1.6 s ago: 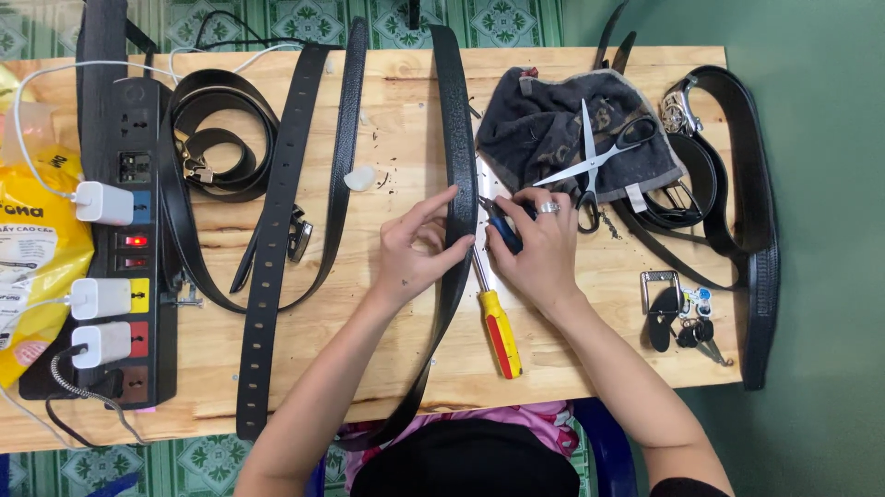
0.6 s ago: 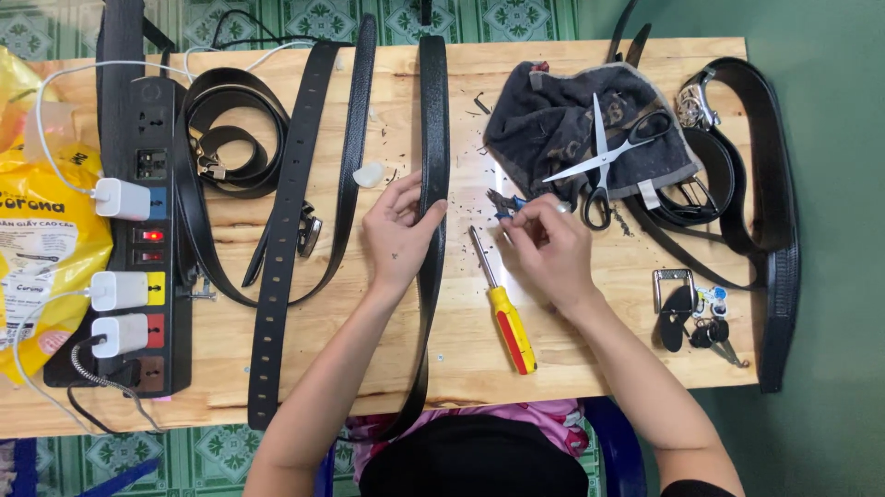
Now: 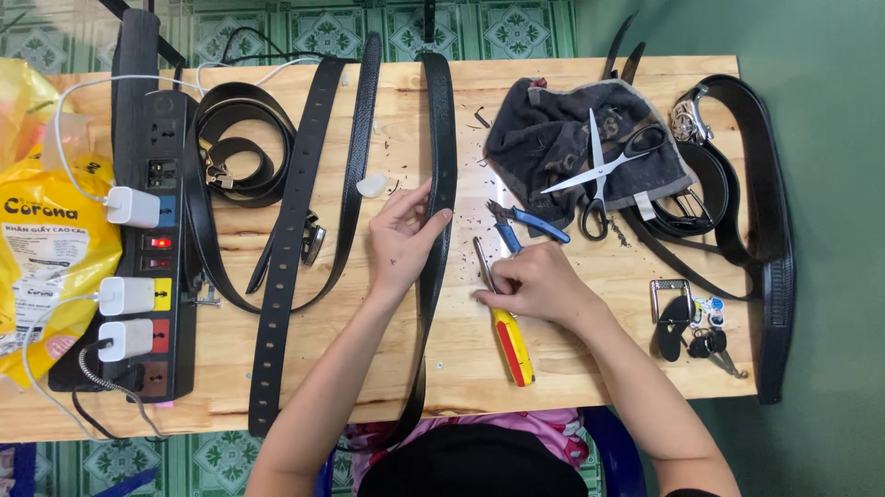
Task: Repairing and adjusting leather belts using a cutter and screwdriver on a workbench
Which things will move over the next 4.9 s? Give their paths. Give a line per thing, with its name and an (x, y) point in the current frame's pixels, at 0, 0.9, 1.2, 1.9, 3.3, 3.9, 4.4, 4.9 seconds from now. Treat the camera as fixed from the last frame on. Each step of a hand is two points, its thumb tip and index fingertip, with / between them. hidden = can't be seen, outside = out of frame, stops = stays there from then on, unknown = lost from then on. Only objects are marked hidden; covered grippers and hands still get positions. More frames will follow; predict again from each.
black leather belt strap: (440, 228) (468, 237) (469, 235) (467, 242) (409, 221) stops
yellow and red screwdriver: (503, 320) (541, 297) (541, 297) (536, 315) (499, 226) (485, 226) (482, 238) (479, 239)
left hand: (446, 213)/(427, 178) (475, 236)/(472, 214) (480, 234)/(476, 217) (486, 241)/(483, 232) (424, 203)/(421, 195) (410, 212)/(407, 195) stops
right hand: (478, 292)/(509, 294) (501, 250)/(487, 229) (501, 250)/(486, 233) (494, 255)/(489, 244) (516, 243)/(526, 233) (509, 238)/(514, 225) (499, 259)/(509, 244) (496, 262)/(497, 250)

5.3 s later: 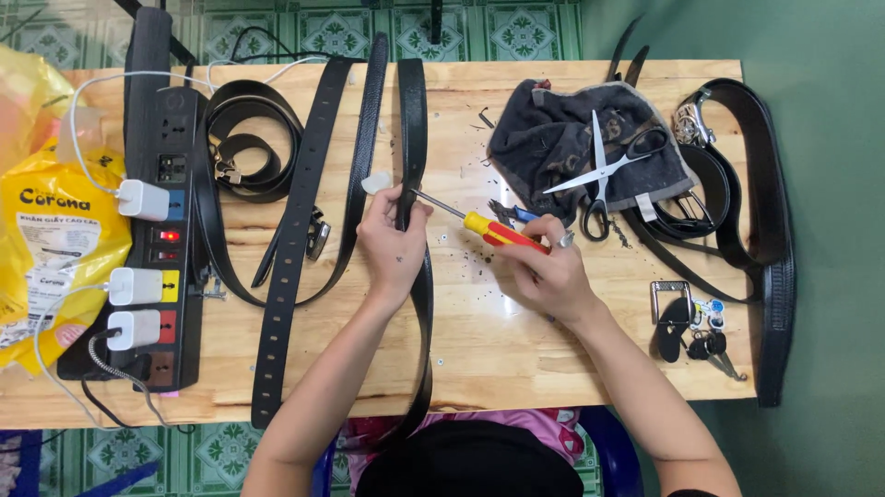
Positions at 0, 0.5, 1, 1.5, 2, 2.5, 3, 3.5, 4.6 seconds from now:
yellow and red screwdriver: (483, 226) (493, 227) (487, 230) (489, 228) (496, 233) (491, 233) (499, 234) (486, 242) (490, 231)
right hand: (508, 249)/(502, 249) (514, 231)/(511, 221) (499, 251)/(486, 244) (502, 243)/(496, 219) (506, 249)/(507, 228) (512, 251)/(483, 243) (507, 248)/(503, 225) (492, 258)/(486, 235) (499, 254)/(485, 240)

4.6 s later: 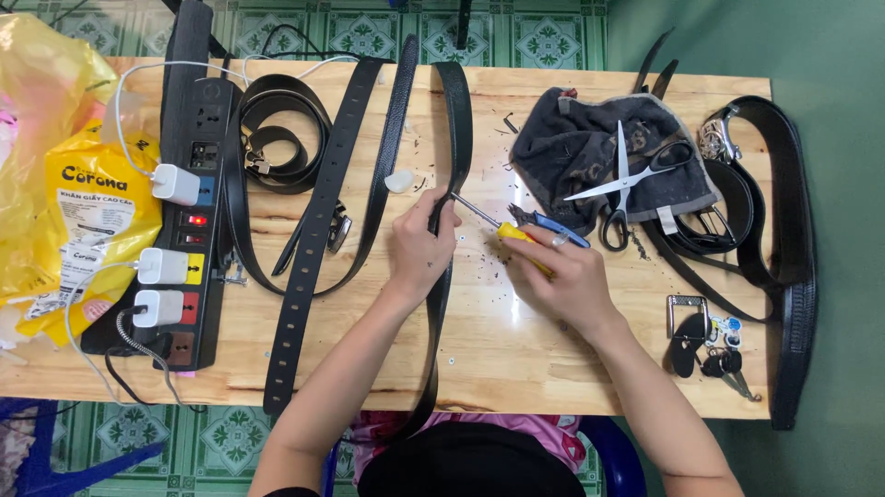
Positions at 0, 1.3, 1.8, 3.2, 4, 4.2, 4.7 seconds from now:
black leather belt strap: (437, 221) (448, 225) (449, 226) (452, 232) (469, 237) (470, 238) (481, 236)
yellow and red screwdriver: (510, 233) (506, 243) (510, 239) (470, 215) (487, 229) (488, 233) (494, 251)
left hand: (449, 204)/(454, 194) (455, 207)/(462, 186) (456, 208)/(464, 184) (450, 217)/(461, 194) (471, 226)/(496, 212) (470, 225)/(498, 214) (468, 230)/(504, 219)
right hand: (518, 257)/(506, 242) (511, 260)/(500, 245) (509, 261)/(494, 254) (471, 236)/(458, 226) (488, 254)/(475, 234) (487, 260)/(477, 239) (492, 284)/(481, 259)

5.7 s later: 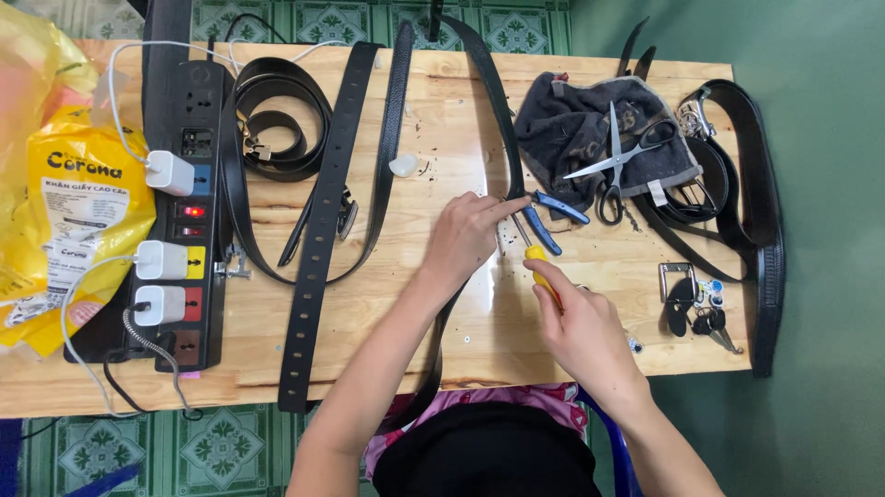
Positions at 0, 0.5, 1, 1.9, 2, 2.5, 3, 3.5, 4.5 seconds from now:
black leather belt strap: (506, 214) (508, 211) (484, 212) (476, 202) (477, 201) (479, 198) (472, 202) (480, 202) (493, 206)
yellow and red screwdriver: (538, 258) (539, 270) (601, 305) (515, 235) stops
blue-handled cutters: (545, 213) (545, 213) (545, 213) (545, 213) (545, 213) (541, 191) (548, 191) (566, 188) (557, 190)
left hand: (490, 211)/(527, 205) (494, 213)/(529, 208) (489, 196)/(494, 161) (482, 190)/(457, 139) (484, 189)/(459, 138) (490, 188)/(466, 141) (487, 199)/(453, 157) (486, 178)/(494, 164) (497, 198)/(503, 180)
right hand: (539, 292)/(522, 267) (542, 304)/(524, 276) (595, 345)/(583, 310) (510, 267)/(520, 236) (529, 241)/(535, 226) (525, 211)/(547, 204) (542, 215)/(558, 210) (562, 208)/(565, 209) (533, 207)/(551, 214)

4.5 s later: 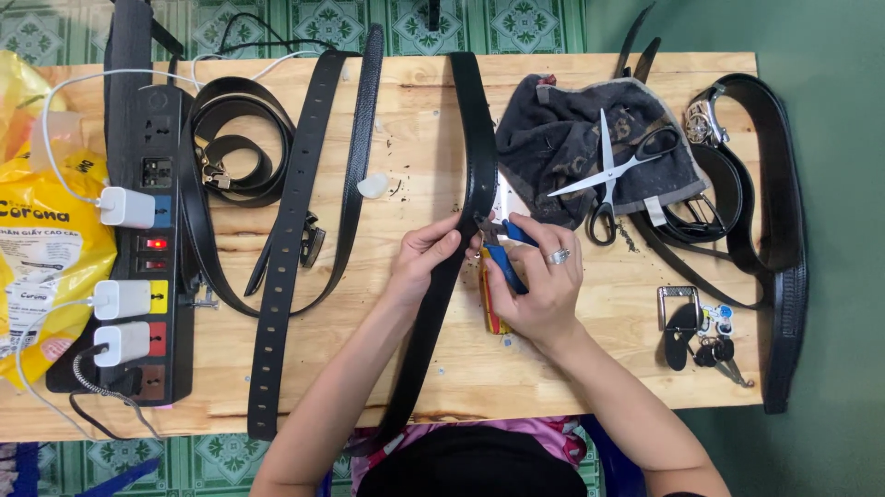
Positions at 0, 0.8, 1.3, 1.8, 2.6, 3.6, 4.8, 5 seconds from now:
black leather belt strap: (456, 242) (457, 239) (464, 242) (459, 242) (458, 241) (448, 248) (431, 257) (429, 255)
blue-handled cutters: (503, 246) (500, 246) (507, 248) (504, 248) (512, 246) (508, 251) (492, 262) (493, 262)
left hand: (459, 234)/(468, 211) (460, 237)/(464, 212) (466, 239)/(467, 214) (462, 237)/(468, 214) (459, 234)/(475, 218) (449, 236)/(467, 227) (437, 246)/(453, 243) (434, 244)/(450, 240)
right hand: (487, 255)/(508, 261) (485, 251)/(506, 258) (494, 250)/(514, 262) (495, 248)/(515, 261) (500, 245)/(513, 216) (497, 247)/(501, 220) (482, 264)/(481, 236) (480, 262)/(479, 237)

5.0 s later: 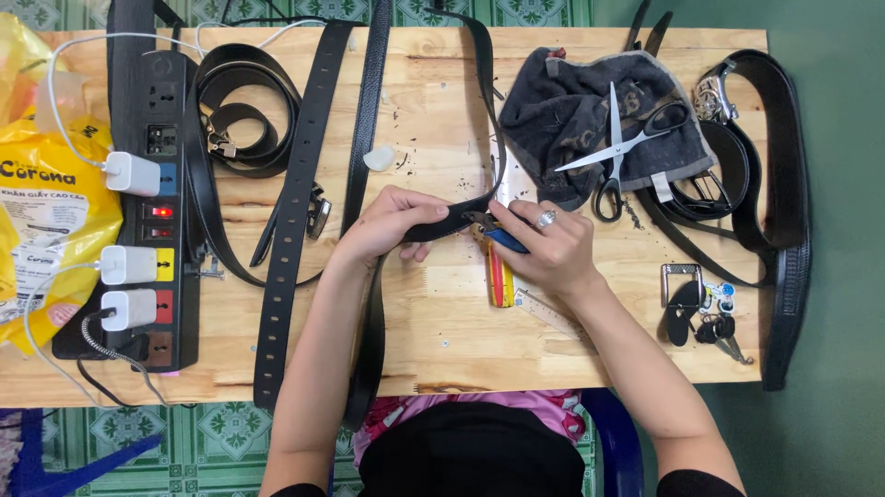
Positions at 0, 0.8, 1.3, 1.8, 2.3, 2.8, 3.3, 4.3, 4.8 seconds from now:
blue-handled cutters: (502, 231) (508, 218) (504, 217) (504, 220) (507, 212) (528, 200) stops
black-handled scissors: (617, 149) (617, 149) (617, 149) (617, 149) (617, 149) (617, 149) (620, 149) (544, 186) (537, 190)
left hand: (443, 214)/(458, 210) (444, 207)/(462, 207) (448, 208)/(465, 208) (448, 207)/(464, 205) (446, 196)/(461, 192) (441, 182)/(456, 176) (441, 181)/(455, 178) (430, 192)/(449, 173) (463, 210)/(465, 182)
right hand: (489, 231)/(488, 205) (494, 221)/(499, 189) (492, 222)/(495, 191) (497, 222)/(497, 193) (500, 215)/(503, 179) (516, 211)/(536, 180) (621, 203)/(659, 130) (525, 202)/(553, 213) (518, 215)/(546, 207)

